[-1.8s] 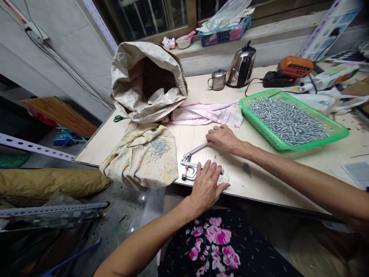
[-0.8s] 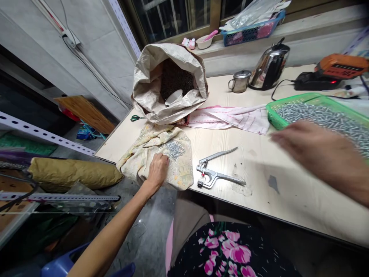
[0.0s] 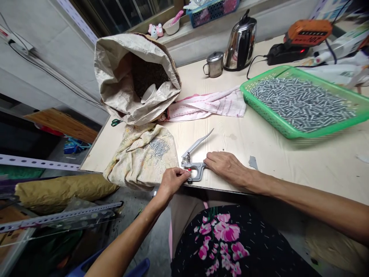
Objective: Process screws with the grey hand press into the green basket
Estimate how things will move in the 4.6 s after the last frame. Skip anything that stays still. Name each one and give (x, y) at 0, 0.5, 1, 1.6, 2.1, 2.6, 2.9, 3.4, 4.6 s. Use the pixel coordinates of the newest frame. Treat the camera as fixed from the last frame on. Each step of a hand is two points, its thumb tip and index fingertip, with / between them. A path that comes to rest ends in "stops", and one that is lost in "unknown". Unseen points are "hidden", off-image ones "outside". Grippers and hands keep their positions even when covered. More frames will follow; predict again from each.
grey hand press: (196, 165) (196, 163) (196, 164) (210, 157) (210, 158) (191, 169) (198, 153) (198, 153) (200, 166)
left hand: (191, 174)/(189, 177) (192, 175)/(187, 181) (190, 176)/(186, 183) (209, 166)/(208, 152) (212, 164)/(211, 158) (236, 191)/(228, 170) (182, 185)/(186, 183) (156, 161)/(159, 164) (193, 175)/(189, 180)
right hand: (208, 163)/(210, 168) (207, 170)/(200, 148) (209, 168)/(207, 149) (219, 166)/(217, 153) (216, 162)/(217, 156) (202, 156)/(200, 156) (188, 179)/(189, 178) (256, 107)/(256, 103) (214, 164)/(214, 169)

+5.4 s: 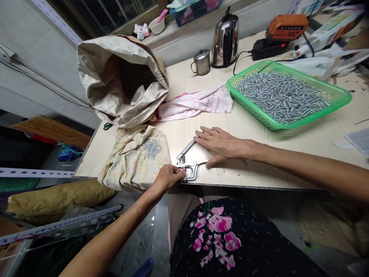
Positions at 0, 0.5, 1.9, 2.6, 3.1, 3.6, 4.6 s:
grey hand press: (191, 163) (191, 162) (204, 156) (189, 163) (194, 147) (192, 165) (192, 165)
left hand: (186, 173)/(179, 181) (186, 174)/(179, 181) (207, 160)/(202, 157) (230, 184)/(221, 165) (226, 186)/(219, 168) (144, 158)/(146, 161) (145, 164)/(144, 164)
right hand: (206, 168)/(195, 142) (207, 164)/(201, 147) (208, 157)/(212, 158) (199, 141)/(200, 140) (168, 169)/(169, 171) unknown

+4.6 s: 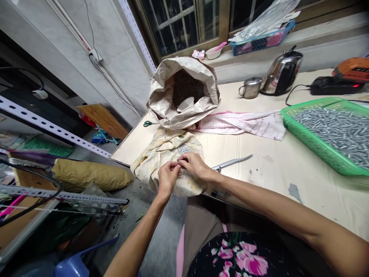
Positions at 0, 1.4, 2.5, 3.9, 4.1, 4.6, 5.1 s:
grey hand press: (222, 167) (224, 179) (223, 178) (226, 172) (219, 181) (219, 173) (223, 175)
small silver screw: (178, 163) (216, 185) (216, 186) hidden hidden hidden hidden
left hand: (182, 165)/(180, 165) (219, 187)/(216, 189) (222, 189)/(213, 190) (251, 208)/(249, 183) (263, 242)/(257, 205) (257, 237)/(252, 209) (232, 210)/(234, 202)
right hand: (180, 162)/(178, 165) (240, 181)/(243, 187) (241, 186)/(237, 162) (248, 174)/(243, 163) (226, 183)/(226, 184) (222, 193)/(222, 196) (227, 164)/(223, 162)

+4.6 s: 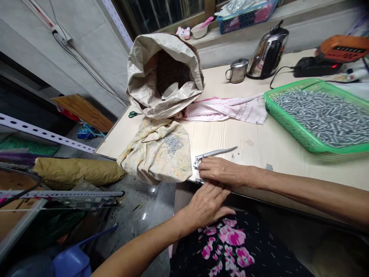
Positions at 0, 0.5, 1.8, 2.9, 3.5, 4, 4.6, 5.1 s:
grey hand press: (203, 160) (206, 162) (204, 171) (207, 164) (205, 168) stops
small silver screw: hidden hidden hidden hidden (159, 162) (165, 156) (169, 154) (176, 144)
left hand: (234, 214)/(232, 190) (212, 194)/(215, 186) (182, 171)/(183, 167) (172, 149)/(172, 151) (162, 161)/(161, 163) (166, 155)/(166, 158) (169, 152)/(170, 156) (183, 143)/(180, 146)
right hand: (205, 179)/(205, 181) (211, 151)/(207, 150) (178, 151)/(178, 153) (220, 167)/(221, 166) (169, 159)/(171, 158) (166, 155)/(161, 155) (171, 155)/(165, 151) (186, 150)/(182, 144)

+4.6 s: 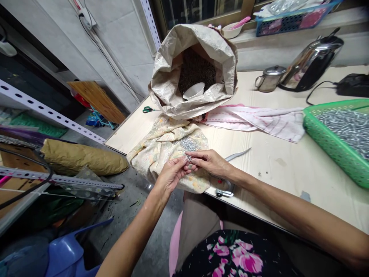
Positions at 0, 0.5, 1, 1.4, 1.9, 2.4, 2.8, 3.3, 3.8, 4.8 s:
grey hand press: (227, 183) (227, 183) (227, 183) (227, 183) (227, 183) (229, 176) (229, 175) (229, 174) stops
small silver screw: (189, 159) (202, 151) hidden hidden hidden hidden hidden hidden hidden hidden
small silver screw: hidden hidden hidden hidden (209, 168) (219, 179) (222, 180) (220, 179) (220, 180) (219, 183)
left hand: (190, 158)/(189, 161) (213, 152)/(204, 153) outside (276, 181)/(311, 185) (215, 169)/(210, 170) (223, 180)/(216, 182) (226, 179)/(219, 182) (224, 179)/(217, 182) (223, 181)/(219, 186) (222, 183)/(220, 189)
right hand: (191, 161)/(183, 154) (212, 159)/(206, 151) (304, 179)/(291, 167) (286, 185)/(278, 153) (257, 170)/(244, 165) (245, 180)/(246, 185) (249, 180)/(247, 186) (250, 176)/(247, 183) (246, 176)/(246, 181) (242, 183)/(243, 170)

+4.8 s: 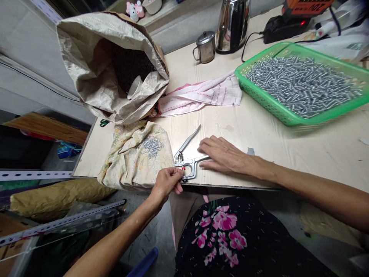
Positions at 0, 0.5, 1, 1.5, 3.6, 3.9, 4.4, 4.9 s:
grey hand press: (190, 161) (189, 160) (190, 160) (205, 150) (165, 181) stops
small silver screw: hidden hidden hidden hidden hidden (147, 156) (144, 163) (144, 169)
left hand: (185, 170)/(185, 176) (184, 171)/(185, 176) (184, 168)/(182, 173) (206, 157)/(203, 141) (149, 158)/(149, 159) (146, 159)/(148, 159) (147, 166)/(148, 163) (148, 172)/(147, 172)
right hand: (201, 163)/(200, 151) (208, 161)/(196, 140) (206, 158)/(205, 147) (215, 156)/(212, 143) unknown

